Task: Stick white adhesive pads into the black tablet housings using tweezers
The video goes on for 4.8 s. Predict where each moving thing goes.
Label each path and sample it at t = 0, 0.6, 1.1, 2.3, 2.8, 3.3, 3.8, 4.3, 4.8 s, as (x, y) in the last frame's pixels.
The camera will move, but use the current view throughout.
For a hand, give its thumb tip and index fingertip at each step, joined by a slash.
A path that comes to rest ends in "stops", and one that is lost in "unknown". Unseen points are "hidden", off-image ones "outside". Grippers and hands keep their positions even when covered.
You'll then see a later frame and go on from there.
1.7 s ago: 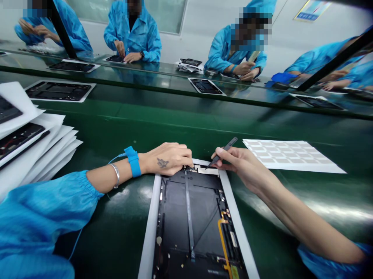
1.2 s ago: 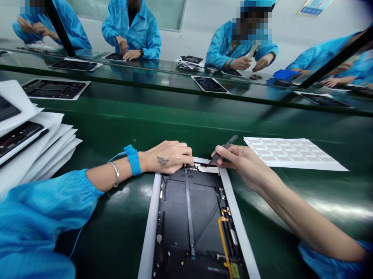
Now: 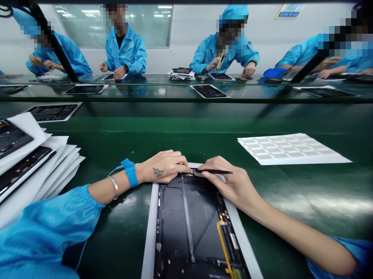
black tweezers: (213, 171) (242, 163) (239, 164) (243, 159) (198, 171) (210, 174) (218, 175) (214, 176) (238, 169)
left hand: (179, 169)/(189, 173) (184, 172)/(193, 173) (184, 172)/(195, 174) (195, 176)/(208, 173) (180, 171)/(182, 174) (183, 173)/(185, 175) (184, 173)/(186, 175) (183, 172)/(186, 174) (181, 171)/(194, 175)
right hand: (203, 172)/(198, 172) (229, 160)/(225, 168) (228, 161)/(225, 168) (226, 159)/(219, 161) (198, 173)/(196, 178) (212, 174)/(206, 179) (218, 176)/(205, 177) (211, 172)/(201, 175) (222, 164)/(220, 170)

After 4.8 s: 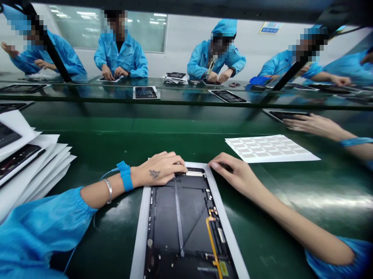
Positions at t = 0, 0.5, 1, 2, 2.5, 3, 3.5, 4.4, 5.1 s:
black tweezers: (225, 167) (218, 164) (243, 147) (194, 217) (193, 215) (192, 216) (195, 222) (198, 217) (197, 225)
black tablet housing on white paper: (184, 225) (178, 210) (170, 134) (105, 113) stops
sheet of white adhesive pads: (270, 148) (270, 148) (270, 148) (267, 144) (266, 144) (272, 132) (333, 220) (328, 209) (332, 209)
left hand: (173, 170)/(185, 174) (174, 163)/(179, 159) (148, 112)/(145, 112) (237, 150)/(232, 151) (236, 147)/(233, 147) (248, 135)/(244, 137) (248, 183)/(251, 191) (256, 178)/(246, 175) (254, 203)/(263, 199)
right hand: (211, 162)/(210, 169) (211, 162)/(201, 163) (233, 143)/(222, 145) (188, 207)/(188, 207) (189, 205)/(188, 207) (188, 205)/(187, 208) (186, 212)/(189, 213) (190, 209)/(189, 212) (188, 218)/(184, 213)

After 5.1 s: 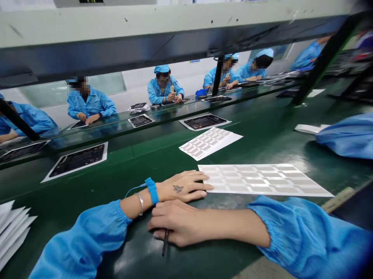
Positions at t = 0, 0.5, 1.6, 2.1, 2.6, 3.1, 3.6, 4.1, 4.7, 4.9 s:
black tweezers: (166, 240) (162, 236) (167, 190) (167, 196) (169, 210) (168, 209) (154, 143) (151, 146) (147, 150) (167, 162)
sheet of white adhesive pads: (258, 179) (246, 175) stops
black tablet housing on white paper: (205, 122) (205, 122) (205, 122) (205, 122) (205, 122) (205, 122) (205, 122) (164, 141) (129, 157) (128, 195)
left hand: (205, 197)/(214, 191) (202, 191)/(212, 184) (142, 180)/(148, 172) (142, 181)/(148, 173) (144, 183)/(150, 174) (144, 182)/(150, 174) (144, 183)/(152, 177) (145, 185)/(152, 178) (130, 168)/(132, 156) (140, 205)/(145, 205)
right hand: (155, 237)/(153, 234) (154, 237)/(150, 233) (153, 193)/(155, 194) (153, 199)/(155, 201) (154, 210)/(157, 212) (155, 209)/(158, 211) (154, 148)/(154, 146) unknown

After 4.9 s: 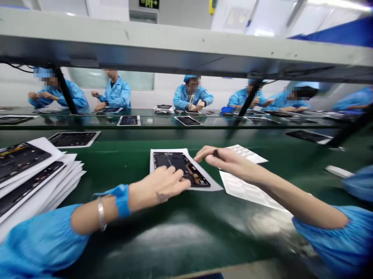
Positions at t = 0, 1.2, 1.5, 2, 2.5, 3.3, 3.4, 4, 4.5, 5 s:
black tweezers: (216, 153) (258, 179) (256, 178) (256, 178) (237, 164) (191, 166) stops
black tablet housing on white paper: (180, 169) (181, 223) stops
white adhesive pad: hidden hidden hidden (241, 187) (213, 176) (180, 179) stops
left hand: (176, 183)/(179, 185) (232, 202)/(241, 198) (232, 202)/(242, 198) (232, 202)/(243, 200) (172, 172)/(170, 175) (164, 181)/(170, 183) (164, 181)/(170, 183) (164, 181)/(171, 183) stops
right hand: (204, 157)/(196, 163) (250, 175)/(249, 184) (246, 175)/(249, 186) (250, 171)/(252, 184) (230, 162)/(227, 170) (185, 165)/(189, 174) stops

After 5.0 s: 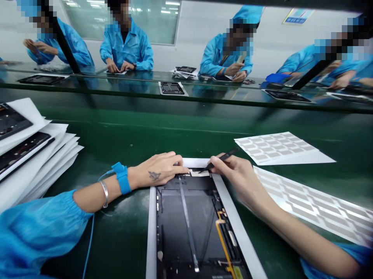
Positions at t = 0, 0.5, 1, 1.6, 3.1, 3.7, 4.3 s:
black tweezers: (221, 159) (214, 168) (212, 170) (235, 190) (236, 165) (237, 167) (198, 171)
left hand: (176, 169)/(187, 172) (176, 169)/(186, 173) (175, 169)/(186, 173) (178, 171)/(190, 174) (179, 173)/(193, 175) (188, 174)/(206, 173) (178, 171)/(179, 173)
right hand: (210, 157)/(213, 169) (204, 168)/(201, 170) (202, 170)/(198, 173) (217, 186)/(211, 185) (226, 161)/(223, 168) (226, 165)/(220, 166) (196, 171)/(194, 176)

